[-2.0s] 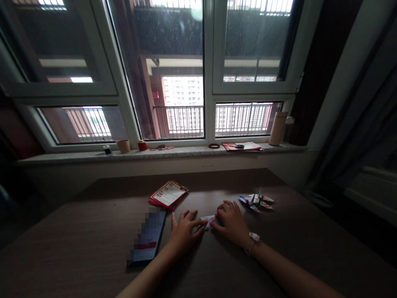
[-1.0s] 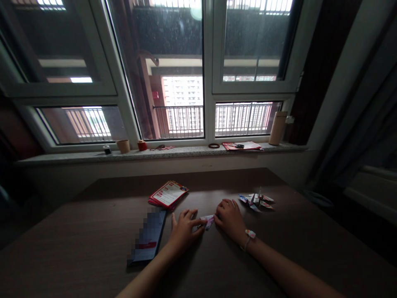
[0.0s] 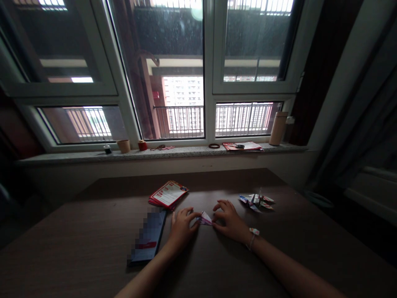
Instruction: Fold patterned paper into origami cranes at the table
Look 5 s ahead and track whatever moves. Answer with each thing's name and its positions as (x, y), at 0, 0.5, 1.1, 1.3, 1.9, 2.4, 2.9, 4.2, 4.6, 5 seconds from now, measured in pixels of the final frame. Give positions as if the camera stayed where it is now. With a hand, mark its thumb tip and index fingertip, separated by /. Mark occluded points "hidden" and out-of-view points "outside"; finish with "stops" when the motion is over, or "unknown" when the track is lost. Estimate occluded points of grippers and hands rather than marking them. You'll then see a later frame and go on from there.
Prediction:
folded patterned origami paper: (206, 219) (207, 223) (206, 224) (206, 224) (207, 224) (206, 227) (206, 229) (209, 227) stops
right hand: (214, 225)/(213, 223) (213, 229)/(208, 220) (210, 218)/(211, 217) (210, 221)/(211, 220) (207, 235)/(210, 220) (210, 225)/(210, 224) (209, 224)/(206, 218) (213, 218)/(211, 220) (213, 217)/(211, 219) (214, 220)/(212, 223)

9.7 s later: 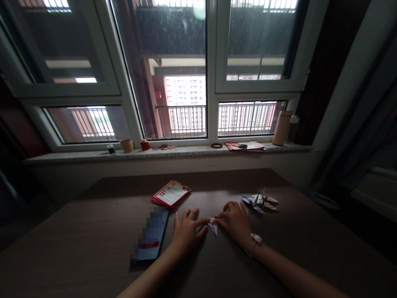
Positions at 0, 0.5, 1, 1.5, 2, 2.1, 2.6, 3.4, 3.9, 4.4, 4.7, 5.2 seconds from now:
right hand: (215, 217)/(216, 217) (216, 219)/(217, 220) (213, 222)/(213, 222) (213, 222)/(212, 220) (213, 220)/(215, 220) (213, 221)/(215, 220) (214, 223)/(215, 220) (216, 216)/(216, 213) (214, 225)/(210, 217) (213, 224)/(211, 217) (213, 223)/(212, 219) (221, 223)/(217, 226)

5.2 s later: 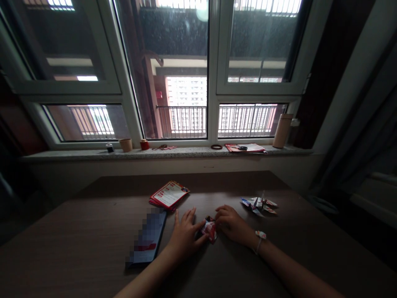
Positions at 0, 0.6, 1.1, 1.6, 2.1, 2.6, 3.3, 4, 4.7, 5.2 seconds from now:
left hand: (208, 236)/(208, 222) (207, 231)/(207, 222) (205, 232)/(206, 223) (201, 230)/(204, 224) (200, 226)/(203, 225) stops
right hand: (219, 226)/(216, 229) (218, 233)/(215, 232) (219, 222)/(215, 223) (219, 228)/(218, 229) (216, 225)/(213, 223) (216, 223)/(211, 218) (217, 227)/(208, 215) (216, 226)/(208, 217) (216, 225)/(208, 216) (217, 226)/(209, 213)

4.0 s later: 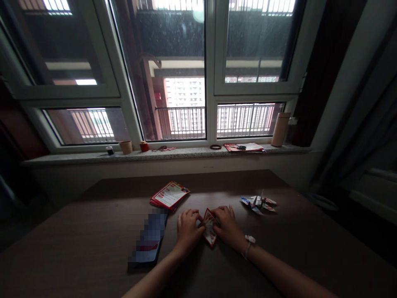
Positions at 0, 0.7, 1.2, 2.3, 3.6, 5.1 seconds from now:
left hand: (202, 226)/(204, 223) (200, 226)/(203, 223) (199, 227)/(201, 224) (200, 228)/(202, 223) (206, 238)/(201, 219) (206, 238)/(202, 220)
right hand: (216, 225)/(208, 216) (216, 223)/(208, 215) (217, 225)/(209, 212) (214, 231)/(208, 216) (214, 223)/(211, 221) (215, 222)/(214, 222)

